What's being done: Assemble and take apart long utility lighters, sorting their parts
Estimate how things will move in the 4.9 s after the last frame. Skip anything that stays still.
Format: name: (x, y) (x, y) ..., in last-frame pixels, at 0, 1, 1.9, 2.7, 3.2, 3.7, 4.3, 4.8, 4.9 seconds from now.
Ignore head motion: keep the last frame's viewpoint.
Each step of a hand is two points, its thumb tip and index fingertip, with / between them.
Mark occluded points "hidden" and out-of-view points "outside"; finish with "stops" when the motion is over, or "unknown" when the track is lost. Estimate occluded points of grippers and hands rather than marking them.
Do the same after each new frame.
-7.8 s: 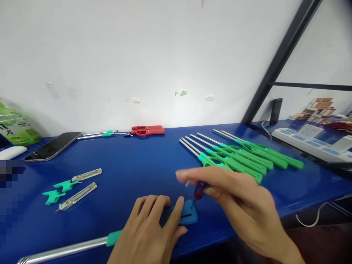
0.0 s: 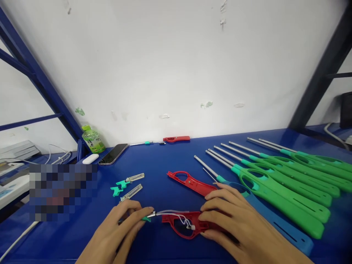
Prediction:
metal nozzle tube with green collar and wires: hidden (141, 221) (155, 218) (157, 223) (154, 222) (152, 218) (151, 219) (153, 220) (154, 221)
right hand: (201, 230)/(200, 225) (201, 230)/(197, 225) (203, 230)/(199, 224) (207, 227)/(198, 227) (205, 230)/(197, 225) (206, 230)/(197, 228) (206, 232)/(198, 227) (206, 231)/(195, 215) (205, 232)/(196, 215)

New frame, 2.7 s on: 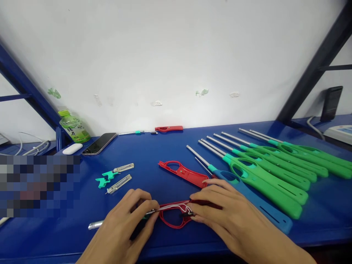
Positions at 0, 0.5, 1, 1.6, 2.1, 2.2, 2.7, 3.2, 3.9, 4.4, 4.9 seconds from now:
metal nozzle tube with green collar and wires: (145, 216) (141, 214) (139, 210) (138, 211) (140, 212) stops
clear plastic fuel tank: (120, 184) (120, 184) (120, 184) (120, 184) (120, 184) (120, 184) (120, 184) (125, 183) (197, 200) stops
left hand: (156, 212)/(164, 205) (148, 213)/(157, 207) (141, 216)/(158, 210) (130, 219)/(158, 210) (139, 213)/(151, 193) (129, 203)/(139, 188) (113, 190)/(110, 183) (118, 193)/(120, 185) (149, 197)/(158, 184) (100, 179)/(104, 176) (103, 180)/(102, 178)
right hand: (196, 216)/(188, 215) (195, 218)/(186, 214) (195, 219)/(187, 216) (196, 220)/(188, 216) (195, 218)/(185, 204) (195, 220)/(186, 204) (199, 214)/(185, 194) (201, 208)/(186, 188) (205, 206)/(195, 196) (201, 209)/(192, 200) (203, 205)/(193, 196)

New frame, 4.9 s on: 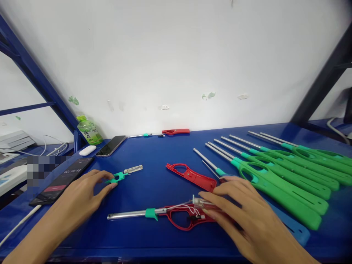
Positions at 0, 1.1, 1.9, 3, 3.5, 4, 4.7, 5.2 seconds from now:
red lighter shell half: (203, 216) (202, 209) (203, 210) (204, 212) (207, 215) stops
metal nozzle tube with green collar and wires: (150, 213) (154, 214) (129, 221) (131, 218) (132, 216) (132, 221) (133, 214) (134, 211)
clear plastic fuel tank: (203, 202) (180, 189) stops
green plastic trigger: (113, 181) (182, 216) (188, 217) (191, 217) (192, 217) stops
left hand: (115, 180)/(115, 178) (161, 213)/(182, 209) (173, 207)/(184, 212) (173, 204)/(185, 211) (176, 211)/(186, 221) (179, 213)/(188, 216) (171, 210)/(191, 210) (165, 207)/(189, 208)
right hand: (212, 208)/(201, 198) (203, 215)/(197, 218) (204, 217)/(197, 223) (203, 215)/(200, 220) (203, 216)/(200, 216) (203, 218)/(205, 225) (204, 220)/(201, 217) (205, 219)/(201, 218)

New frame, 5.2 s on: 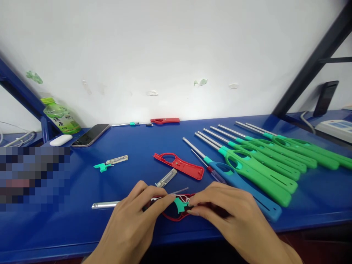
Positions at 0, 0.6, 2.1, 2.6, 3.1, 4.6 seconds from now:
metal nozzle tube with green collar and wires: (115, 205) (117, 204) (139, 201) (135, 201) (134, 203) (129, 210)
left hand: (151, 198)/(176, 197) (152, 198)/(178, 196) (142, 199)/(151, 198) (138, 201)/(154, 204) (140, 211)/(153, 203) (92, 174)/(98, 169)
right hand: (191, 206)/(187, 207) (190, 207)/(192, 209) (192, 214)/(185, 198) (193, 213)/(183, 199) (193, 213)/(182, 198) (175, 167)/(171, 172)

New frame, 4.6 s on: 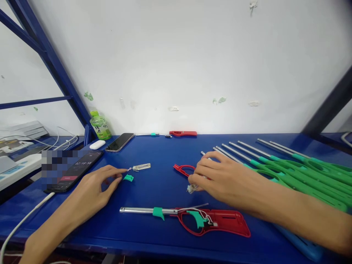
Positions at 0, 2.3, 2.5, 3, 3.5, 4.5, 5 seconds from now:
clear plastic fuel tank: (195, 188) (211, 174) (211, 170) (215, 167) (216, 166) (213, 168) (214, 168)
left hand: (124, 176)/(127, 172) (172, 143)/(168, 143) (195, 152)/(190, 155) (202, 156)/(198, 164) (204, 156)/(197, 166) (200, 159)/(191, 180) (203, 156)/(190, 181)
right hand: (198, 178)/(193, 184) (205, 178)/(203, 173) (202, 174)/(202, 168) (207, 169)/(208, 168) (210, 165)/(209, 166) (212, 167)/(205, 164) (212, 167)/(205, 163)

